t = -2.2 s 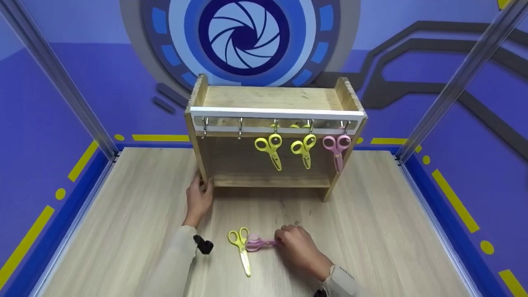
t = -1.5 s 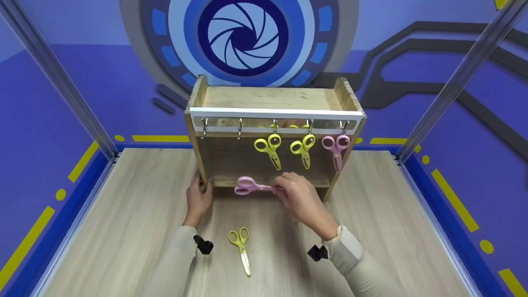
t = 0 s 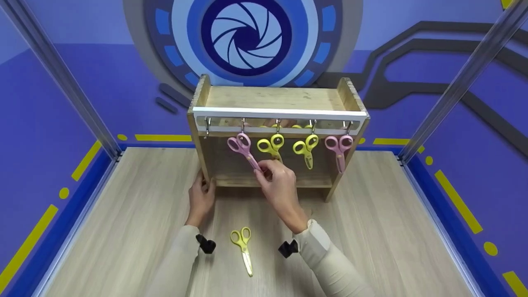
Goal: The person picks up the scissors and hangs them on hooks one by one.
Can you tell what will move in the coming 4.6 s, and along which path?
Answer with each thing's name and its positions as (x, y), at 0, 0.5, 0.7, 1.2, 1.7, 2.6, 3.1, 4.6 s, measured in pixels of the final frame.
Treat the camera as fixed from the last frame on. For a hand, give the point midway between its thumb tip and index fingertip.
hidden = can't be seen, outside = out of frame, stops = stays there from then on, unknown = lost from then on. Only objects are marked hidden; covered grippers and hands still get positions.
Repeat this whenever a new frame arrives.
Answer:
yellow scissors: (244, 248) (244, 248) (244, 248) (244, 248) (244, 248) (244, 248) (243, 248) (252, 237)
right hand: (259, 172) (254, 173) (253, 172) (253, 170) (255, 173) (247, 230) (243, 250) (266, 238)

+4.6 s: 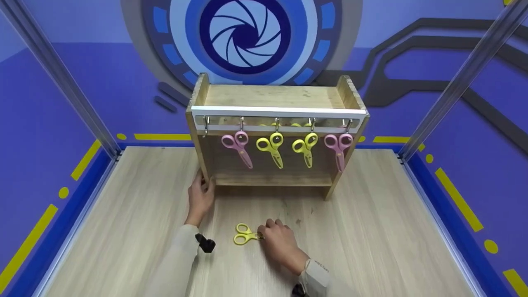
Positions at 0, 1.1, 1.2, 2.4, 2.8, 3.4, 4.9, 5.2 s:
yellow scissors: (252, 236) (252, 231) (251, 231) (243, 189) (224, 164) (211, 151) (208, 147) (208, 148)
right hand: (266, 236) (266, 233) (266, 233) (260, 196) (240, 176) (225, 165) (221, 167) (221, 168)

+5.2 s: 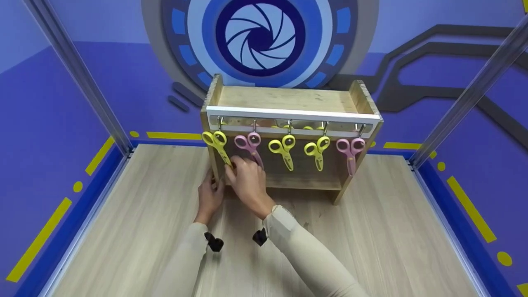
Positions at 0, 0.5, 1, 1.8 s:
right hand: (232, 168) (233, 168) (240, 176) (269, 212)

